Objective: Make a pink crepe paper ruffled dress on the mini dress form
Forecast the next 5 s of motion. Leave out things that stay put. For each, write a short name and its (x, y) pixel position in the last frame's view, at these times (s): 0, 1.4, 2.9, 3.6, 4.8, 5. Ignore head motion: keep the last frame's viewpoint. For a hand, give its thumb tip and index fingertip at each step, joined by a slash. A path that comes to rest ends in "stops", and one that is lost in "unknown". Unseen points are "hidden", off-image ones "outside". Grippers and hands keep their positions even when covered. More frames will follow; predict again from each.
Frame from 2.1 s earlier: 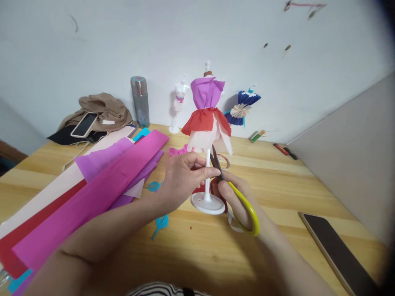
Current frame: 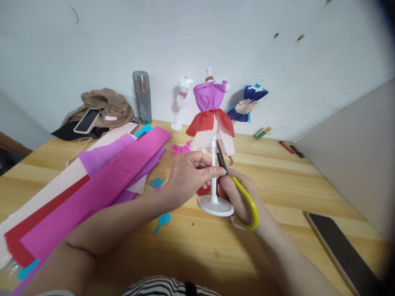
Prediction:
mini dress form with purple and red paper dress: (212, 134) (202, 113) (224, 151) (223, 151) (186, 141) (176, 152)
scissors with yellow and red handles: (231, 178) (208, 209) (197, 216) stops
left hand: (229, 170)/(215, 171) (222, 152)/(202, 156) (227, 178)/(221, 182) (226, 180)/(219, 182) (195, 152)/(183, 159) (185, 163)/(174, 169)
right hand: (219, 173)/(220, 188) (197, 208)/(198, 204) (237, 160)/(230, 170) (242, 158)/(237, 168) (205, 188)/(207, 196) (204, 189)/(208, 196)

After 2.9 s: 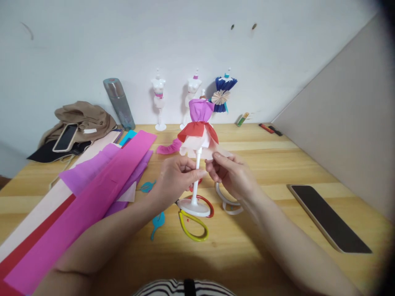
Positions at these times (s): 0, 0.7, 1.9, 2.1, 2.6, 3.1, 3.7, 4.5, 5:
mini dress form with purple and red paper dress: (199, 146) (199, 146) (163, 142) (158, 155) (160, 166) (152, 165) (152, 163) (147, 164) (154, 165)
pink crepe paper ruffle: (169, 148) (169, 148) (169, 148) (169, 148) (169, 148) (172, 147) (169, 149) (176, 142) (189, 139)
left hand: (206, 171)/(201, 176) (206, 173)/(200, 176) (174, 152)/(165, 161) (168, 163)/(159, 171) (168, 176)/(162, 184) (163, 175)/(157, 184) (162, 175)/(156, 181) (158, 176)/(152, 183) (164, 175)/(158, 183)
right hand: (211, 152)/(208, 162) (214, 149)/(215, 159) (193, 184)/(196, 191) (192, 185)/(197, 191) (186, 149)/(186, 147) (179, 143)/(177, 138) (167, 143)/(166, 145) (170, 137)/(171, 138) unknown

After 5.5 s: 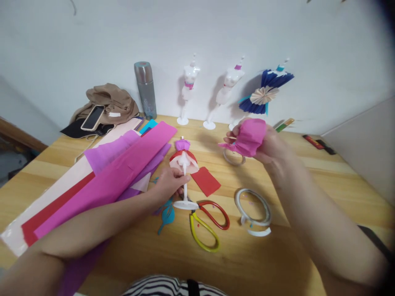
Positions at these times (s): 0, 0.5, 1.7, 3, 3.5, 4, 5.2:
mini dress form with purple and red paper dress: (184, 165) (187, 170) hidden (190, 176) (188, 174) (187, 179) (182, 179)
pink crepe paper ruffle: (247, 137) (247, 184) (193, 214) (185, 215) (192, 186) (192, 193) (183, 203)
right hand: (239, 129)/(243, 128) (241, 169)/(239, 166) (196, 200)/(184, 201) (197, 201)/(188, 205) (203, 188)/(189, 179) (199, 185)/(193, 178) (194, 195)/(194, 204)

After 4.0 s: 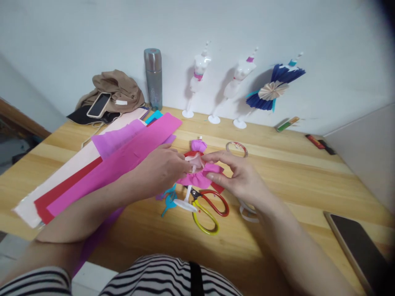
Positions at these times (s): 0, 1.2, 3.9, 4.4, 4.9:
mini dress form with purple and red paper dress: (195, 164) (190, 163) hidden hidden (190, 173)
pink crepe paper ruffle: (200, 176) (195, 184) (164, 201) (167, 205) (171, 201)
left hand: (186, 169)/(182, 178) (193, 179)/(193, 177) (166, 192)/(160, 194) (169, 195)/(165, 200) (172, 191)/(165, 191)
right hand: (205, 170)/(201, 164) (201, 179)/(201, 186) unknown

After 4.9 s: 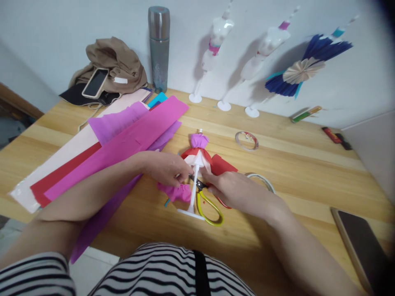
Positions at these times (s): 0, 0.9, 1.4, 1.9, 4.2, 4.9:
mini dress form with purple and red paper dress: (197, 164) (199, 163) (199, 163) (203, 164) (205, 167) (204, 164)
scissors with yellow and red handles: (208, 197) (208, 197) (212, 210) (246, 222) (232, 205) (228, 225)
pink crepe paper ruffle: (176, 192) (173, 198) (180, 208) (189, 211) (194, 220) (192, 214)
left hand: (176, 182)/(170, 182) (184, 191)/(179, 185) (191, 208)/(184, 204) (200, 210)/(188, 207) (210, 222)/(196, 213) (202, 211)/(190, 207)
right hand: (212, 185)/(203, 179) (211, 194)/(208, 195) (223, 213)/(213, 205) (238, 234)/(229, 216) (219, 200)/(222, 202) (230, 229)/(220, 208)

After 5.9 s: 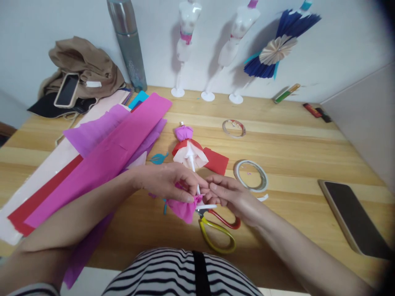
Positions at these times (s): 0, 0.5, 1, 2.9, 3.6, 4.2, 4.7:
mini dress form with purple and red paper dress: (189, 157) (187, 158) (192, 160) (211, 120) (216, 126) (216, 132) (215, 143)
pink crepe paper ruffle: (184, 208) (179, 210) (171, 194) (167, 197) stops
left hand: (199, 208)/(185, 206) (195, 209)/(181, 212) (182, 192)/(177, 198) (177, 188)/(166, 191) (175, 189)/(163, 192) (176, 191)/(162, 191) (177, 190)/(163, 188)
right hand: (205, 184)/(202, 188) (200, 189)/(195, 187) (190, 193)/(188, 187) (193, 164)/(191, 152) (190, 157)/(195, 158) (191, 158)/(191, 158) (189, 163)/(198, 165)

